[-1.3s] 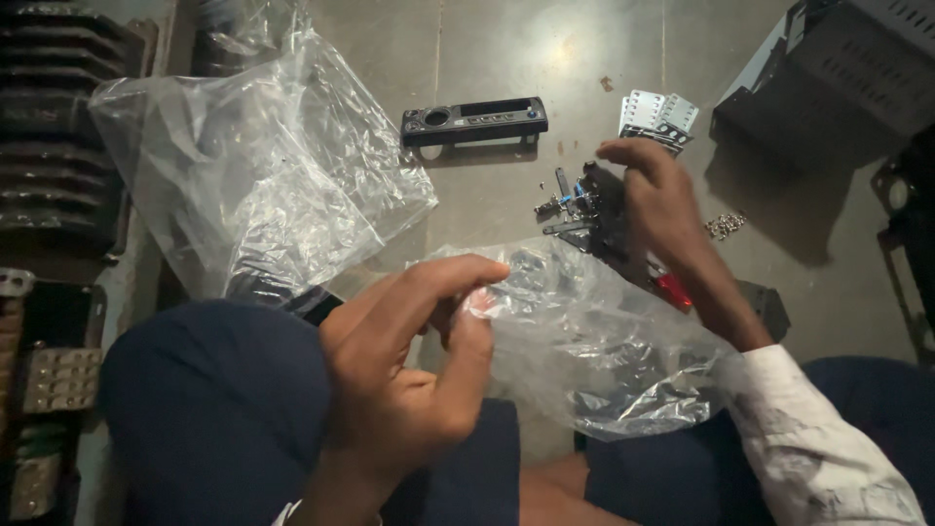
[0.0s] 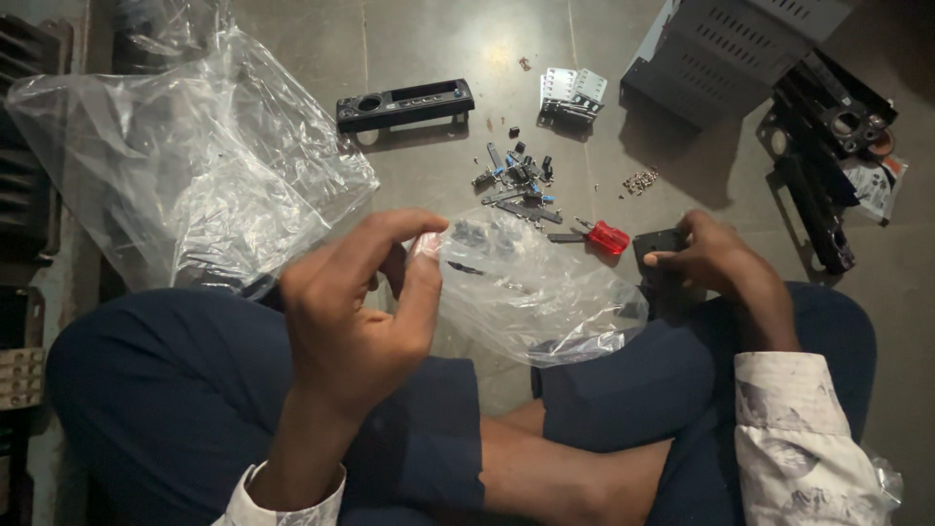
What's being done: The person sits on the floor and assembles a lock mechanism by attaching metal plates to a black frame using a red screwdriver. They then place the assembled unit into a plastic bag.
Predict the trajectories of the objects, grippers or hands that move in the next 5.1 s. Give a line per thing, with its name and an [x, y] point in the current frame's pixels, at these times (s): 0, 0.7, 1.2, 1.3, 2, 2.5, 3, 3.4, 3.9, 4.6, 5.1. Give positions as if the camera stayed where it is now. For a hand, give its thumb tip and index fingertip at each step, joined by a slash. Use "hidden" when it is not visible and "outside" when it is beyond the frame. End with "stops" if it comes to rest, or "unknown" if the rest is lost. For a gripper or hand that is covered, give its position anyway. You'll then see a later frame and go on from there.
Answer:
flat black plates: [660, 254] [647, 281] [638, 285] [638, 287] [632, 286] [630, 290] [682, 233] [536, 277] [479, 214] [516, 273] [550, 267]
left hand: [427, 243]/[435, 223] [430, 250]/[436, 225] [425, 252]/[436, 229] [425, 254]/[433, 228] [419, 252]/[432, 223] [424, 251]/[438, 221] [432, 240]/[425, 230] [466, 246]/[458, 254] [391, 205]/[389, 225] [372, 264]/[387, 196] [473, 276]/[479, 254]
right hand: [648, 260]/[681, 237] [639, 307]/[647, 273] [631, 314]/[644, 262] [628, 315]/[641, 264] [624, 312]/[626, 271] [618, 318]/[626, 278] [652, 251]/[666, 228] [535, 307]/[541, 276] [651, 205]/[639, 159] [518, 267]/[509, 255] [644, 217]/[632, 214]

